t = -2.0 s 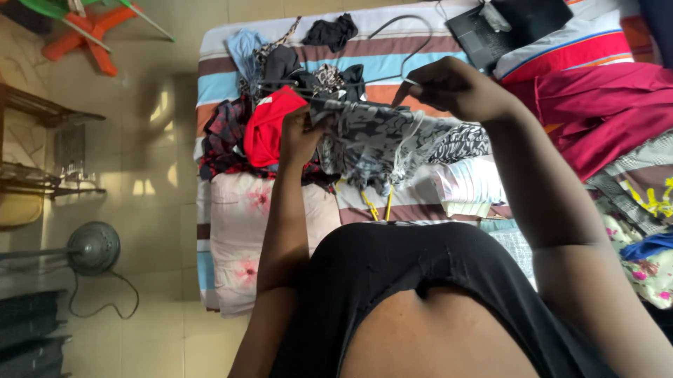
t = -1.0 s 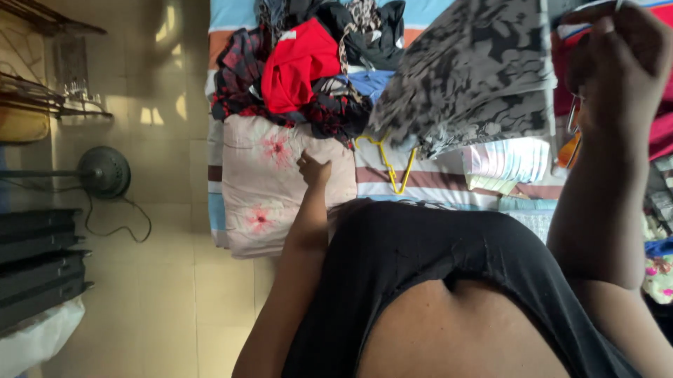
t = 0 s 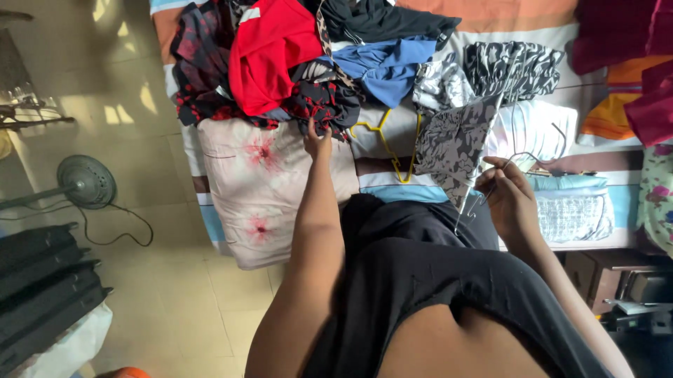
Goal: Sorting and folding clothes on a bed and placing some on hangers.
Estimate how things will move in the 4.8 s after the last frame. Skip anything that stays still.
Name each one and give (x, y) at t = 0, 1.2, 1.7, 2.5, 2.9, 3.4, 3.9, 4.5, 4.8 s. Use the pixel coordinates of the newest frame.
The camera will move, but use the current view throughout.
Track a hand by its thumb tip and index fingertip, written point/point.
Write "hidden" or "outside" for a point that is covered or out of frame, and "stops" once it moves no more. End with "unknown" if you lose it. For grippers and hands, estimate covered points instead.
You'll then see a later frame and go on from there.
grey and white patterned garment: (454, 136) (586, 266) stops
dark garment with red floral print: (305, 105) (349, 198) (410, 246) (398, 220) (413, 244) (374, 241) (367, 248) outside (474, 278)
left hand: (331, 128)/(310, 118) (336, 186)/(343, 159) (384, 219)/(372, 196) (346, 96)/(345, 65) (329, 147)/(336, 96) (314, 143)/(337, 107) (244, 190)/(239, 145) (246, 227)/(261, 232) (186, 155)/(228, 143)
right hand: (500, 171)/(487, 161) (373, 148)/(365, 146) (407, 136)/(398, 131) (409, 187)/(385, 175) (444, 168)/(437, 166) (409, 182)/(401, 158) (480, 133)/(507, 99) outside (572, 185)/(571, 163)

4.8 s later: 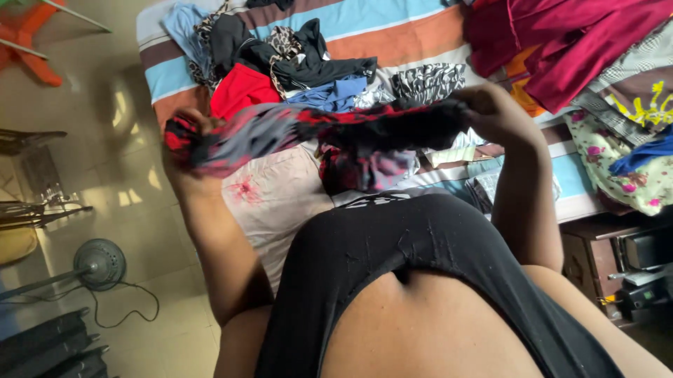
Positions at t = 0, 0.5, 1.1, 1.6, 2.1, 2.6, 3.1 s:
dark garment with red floral print: (336, 136) (366, 172) (340, 152) (356, 120) (365, 137) (355, 148) (348, 125)
left hand: (175, 130)/(201, 124) (358, 173)/(364, 157) (286, 140)/(287, 119) (258, 142)/(237, 133) (246, 155)/(243, 145) (213, 137)/(192, 128) (160, 153)/(153, 144)
right hand: (455, 116)/(447, 102) (364, 149)/(357, 140) (386, 134)/(389, 134) (479, 69)/(459, 61) (536, 74)/(521, 60) (547, 113)/(537, 100) (543, 97)/(552, 83)

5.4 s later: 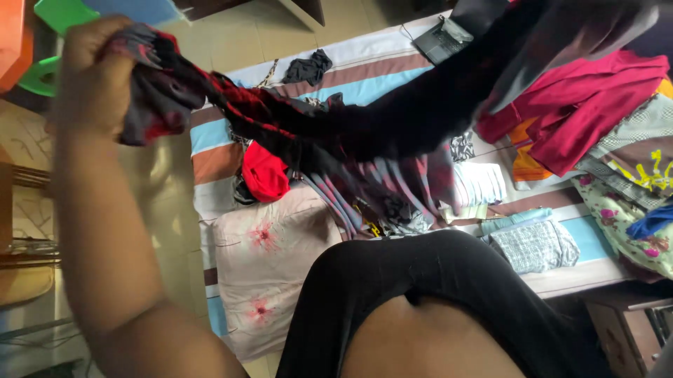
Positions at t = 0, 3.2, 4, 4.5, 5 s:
dark garment with red floral print: (368, 136) (384, 127) (357, 160) (346, 191) (378, 214)
left hand: (145, 57)/(153, 49) (332, 119)/(363, 117) (317, 155)/(341, 151) (316, 184)/(335, 176) (348, 202)/(361, 201)

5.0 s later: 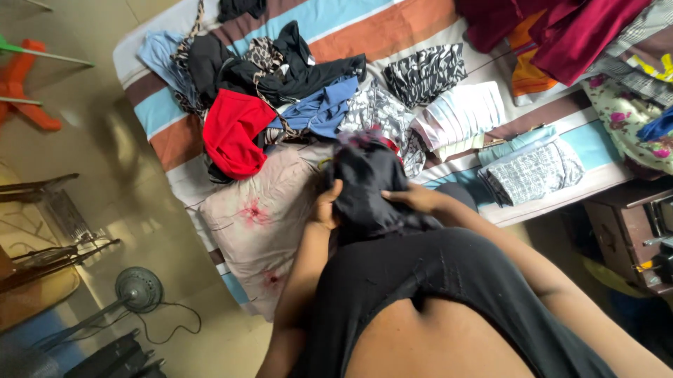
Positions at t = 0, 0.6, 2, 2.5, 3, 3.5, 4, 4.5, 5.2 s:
grey and white patterned garment: (379, 116) (368, 121) (379, 99) (391, 213) (411, 29) (465, 60) (463, 56) (451, 64) (464, 83)
metal wire hanger: hidden (352, 162) (345, 93) (430, 93) (436, 106) (442, 94) (422, 100) (427, 93) (413, 97)
dark garment with red floral print: (370, 187) (484, 189) (482, 136) (439, 81) (382, 85) (432, 102) (443, 101) (392, 118) (408, 165)
left hand: (335, 179)/(348, 171) (360, 167)/(351, 158) (330, 132)/(340, 128) (421, 137)/(417, 107) (434, 165)/(436, 118) (432, 141)/(437, 104) (404, 141)/(411, 103) (412, 132)/(415, 95) (387, 143)/(397, 107)
right hand: (388, 191)/(380, 191) (523, 212)/(513, 211) (488, 158)/(490, 142) (402, 137)/(416, 107) (362, 134)/(360, 116) (364, 148)/(361, 135) (382, 159)/(381, 148) (425, 83)/(423, 74) (394, 138)/(391, 120)

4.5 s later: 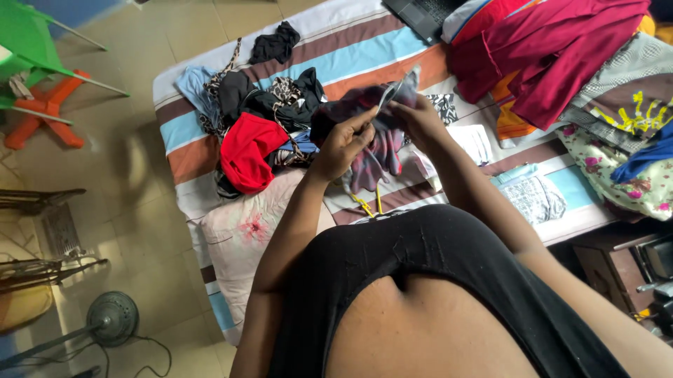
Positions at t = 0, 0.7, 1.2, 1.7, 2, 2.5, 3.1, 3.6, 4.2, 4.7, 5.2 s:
grey and white patterned garment: (406, 89) (414, 101) (445, 89) (424, 104) hidden hidden hidden hidden hidden hidden hidden
metal wire hanger: (384, 103) (372, 104) (373, 110) (368, 118) (350, 105) (332, 81) (342, 56) (331, 62) (336, 64) (341, 63) (349, 46)
dark garment with red floral print: (368, 136) (378, 173) (394, 146) (384, 151) (362, 173) (362, 151) (378, 139) (360, 145) (382, 145) (363, 153) (338, 142)
left hand: (371, 130)/(376, 106) (351, 135)/(362, 112) (350, 140)/(364, 119) (339, 143)/(354, 120) (333, 117)/(345, 96) (322, 123)/(310, 114) (342, 112)/(344, 107) (333, 112)/(325, 87) (348, 135)/(350, 107) (339, 114)/(335, 106) (298, 92)/(300, 88)
right hand: (393, 109)/(393, 104) (367, 149)/(365, 134) (429, 100)/(427, 114) (438, 100)/(453, 87) (407, 152)/(417, 146) (397, 160)/(402, 151) (416, 141)/(425, 132) (418, 141)/(419, 131) (422, 142)/(416, 128) (419, 148)/(420, 137) (407, 143)/(424, 133)

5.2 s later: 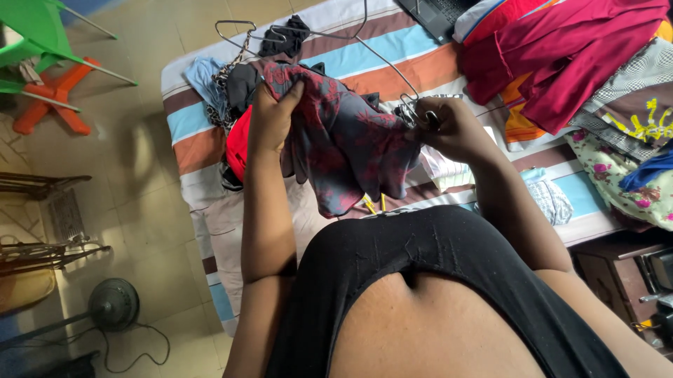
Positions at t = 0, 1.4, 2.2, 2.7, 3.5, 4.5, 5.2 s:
grey and white patterned garment: hidden hidden hidden (354, 121) (376, 153) (338, 195) hidden
metal wire hanger: (355, 40) (451, 61) (378, 98) (319, 136) (231, 167) (243, 230) (359, 152)
dark garment with red floral print: (342, 136) (372, 135) (378, 98) (323, 109) (322, 148) (287, 205) (317, 152)
left hand: (303, 85)/(305, 81) (294, 109)/(284, 90) (350, 150)/(340, 126) (333, 135)/(330, 133) (226, 190)/(234, 193) (244, 246)/(250, 249) (358, 170)/(352, 153)
right hand: (411, 140)/(428, 129) (487, 121)/(484, 102) (423, 151)/(426, 140) (359, 197)/(361, 183) (389, 203)/(391, 198) (389, 215)/(391, 208) (364, 189)/(355, 167)

